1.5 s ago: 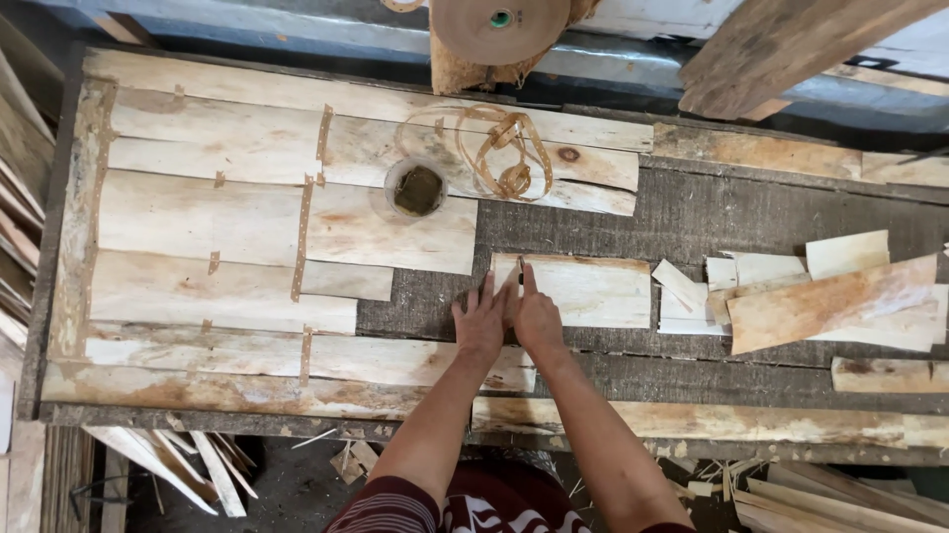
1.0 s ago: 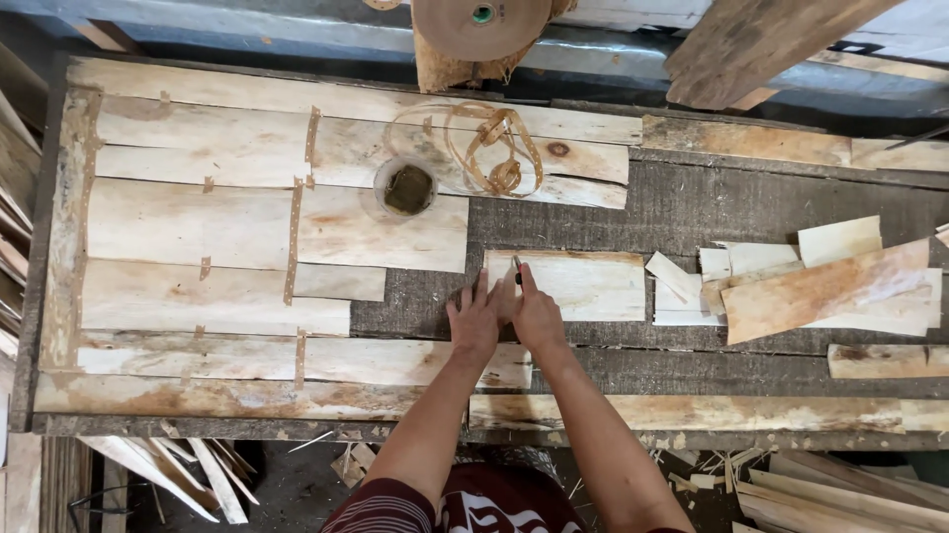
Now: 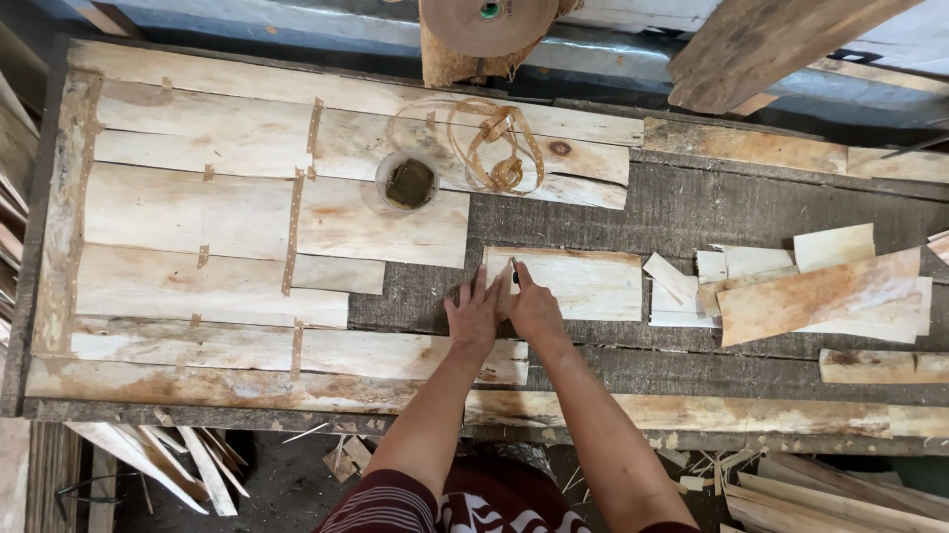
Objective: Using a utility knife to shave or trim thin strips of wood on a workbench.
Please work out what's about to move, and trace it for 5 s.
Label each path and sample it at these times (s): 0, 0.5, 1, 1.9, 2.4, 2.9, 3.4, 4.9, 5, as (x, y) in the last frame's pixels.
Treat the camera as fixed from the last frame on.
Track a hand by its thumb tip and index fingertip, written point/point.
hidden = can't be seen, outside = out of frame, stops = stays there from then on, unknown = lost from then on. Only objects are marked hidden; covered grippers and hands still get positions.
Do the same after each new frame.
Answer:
red utility knife: (516, 277) (516, 285) (515, 292) (514, 299) (535, 299) (523, 279) (520, 266) (513, 293) (513, 296)
right hand: (517, 294)/(523, 261) (520, 304)/(525, 271) (518, 311)/(523, 278) (519, 316)/(523, 282) (534, 319)/(539, 286) (527, 298)/(533, 264) (525, 283)/(529, 250) (516, 312)/(522, 279) (516, 314)/(522, 280)

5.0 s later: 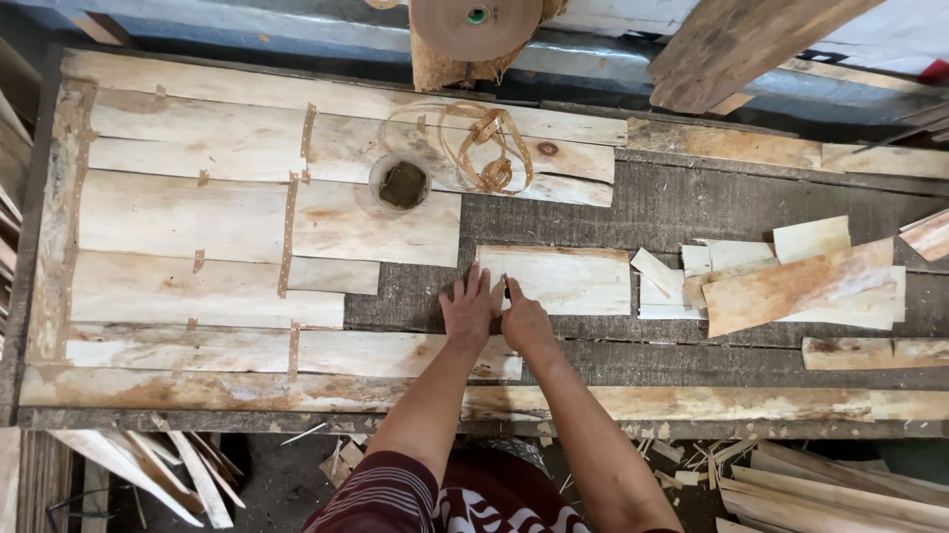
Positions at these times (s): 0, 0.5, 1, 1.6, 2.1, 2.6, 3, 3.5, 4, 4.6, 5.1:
red utility knife: (507, 293) (509, 293) (510, 292) (517, 269) stops
right hand: (511, 311)/(515, 278) (509, 313)/(518, 280) (520, 310)/(518, 278) (523, 285)/(526, 254) (516, 275)/(518, 247) (515, 276)/(518, 246) (514, 272)/(516, 247) (511, 279)/(516, 248) (514, 282)/(519, 250) stops

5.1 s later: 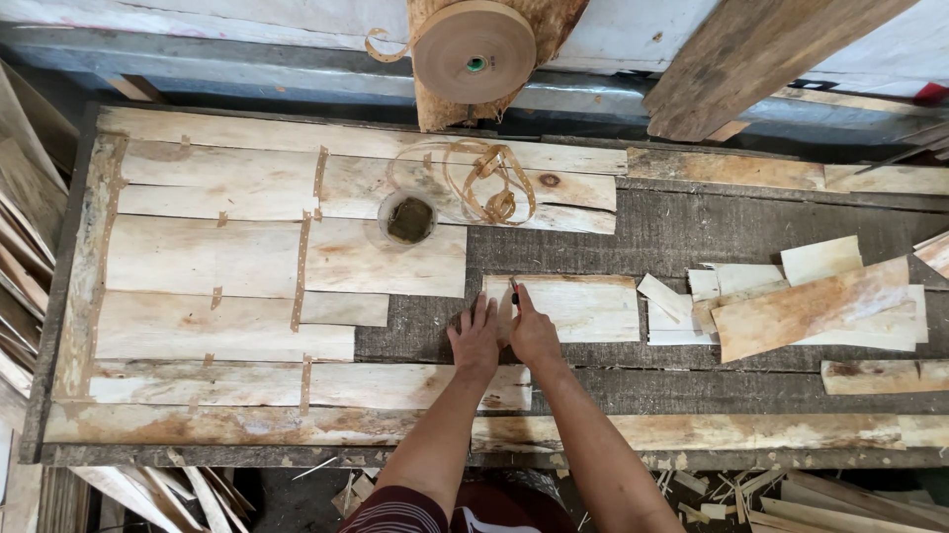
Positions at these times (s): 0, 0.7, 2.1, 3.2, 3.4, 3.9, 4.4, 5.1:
red utility knife: (515, 298) (514, 304) (514, 322) (514, 292) (515, 292) (514, 292) (514, 295) (521, 301)
right hand: (518, 315)/(525, 284) (517, 320)/(521, 289) (522, 340)/(523, 306) (517, 308)/(523, 278) (518, 308)/(523, 278) (517, 308)/(522, 280) (513, 313)/(521, 282) (525, 321)/(532, 289)

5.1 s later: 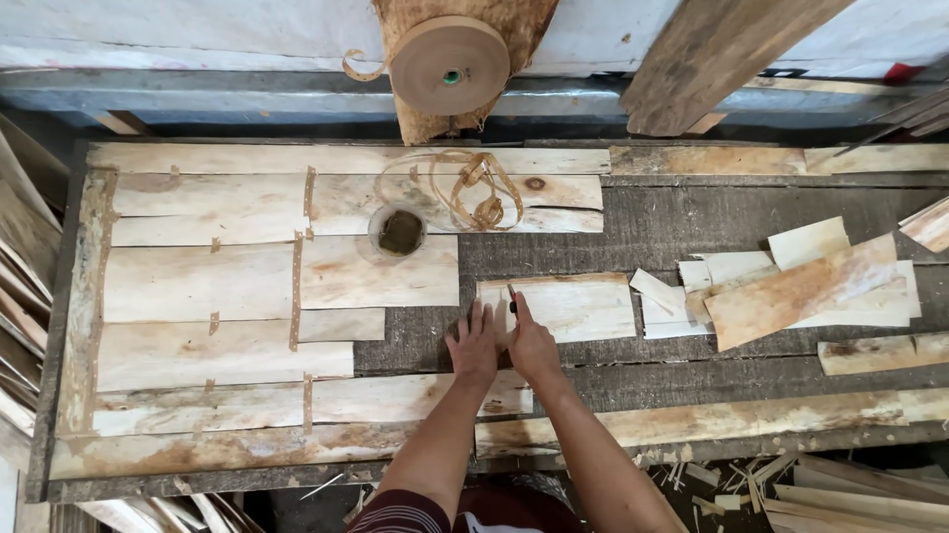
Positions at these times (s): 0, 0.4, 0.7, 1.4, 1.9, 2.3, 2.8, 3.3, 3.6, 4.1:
red utility knife: (513, 305) (512, 302) (510, 303) (510, 315) (511, 326) (510, 326) (511, 325) (513, 299) (507, 295) (505, 298)
right hand: (518, 325)/(523, 292) (516, 319)/(521, 288) (514, 321)/(519, 290) (511, 332)/(518, 300) (516, 340)/(518, 309) (516, 343)/(518, 311) (519, 347)/(519, 312) (518, 315)/(521, 284) (512, 308)/(513, 279) (507, 320)/(509, 288)

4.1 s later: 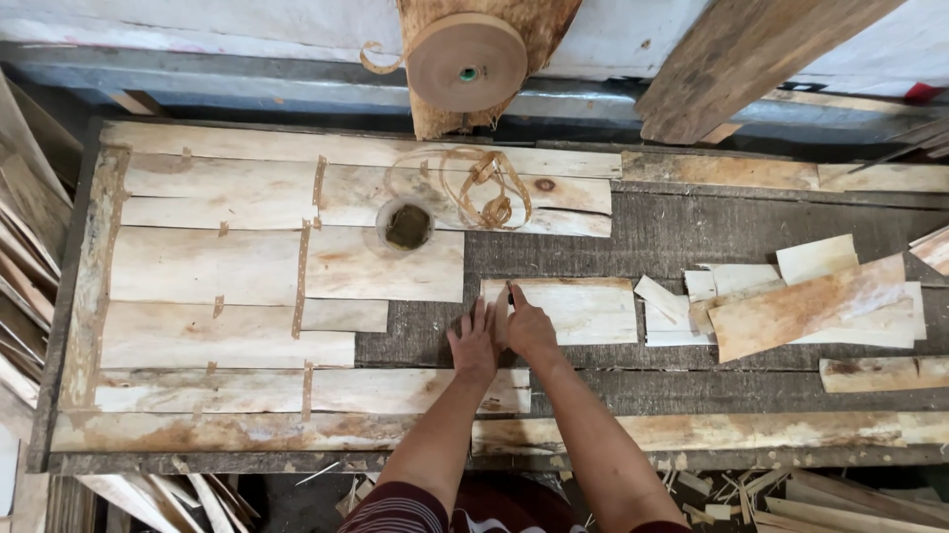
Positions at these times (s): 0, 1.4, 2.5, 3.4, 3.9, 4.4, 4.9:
red utility knife: (512, 298) (556, 319) (521, 313) (513, 312) (523, 316) (526, 315) (532, 314)
left hand: (498, 347)/(489, 302) (507, 351)/(482, 309) (497, 342)/(494, 321) stops
right hand: (512, 319)/(516, 287) (560, 331)/(560, 320) (539, 318)/(522, 307) (540, 318)/(517, 304) (551, 319)/(530, 305) (552, 321)/(536, 305) (557, 321)/(542, 308)

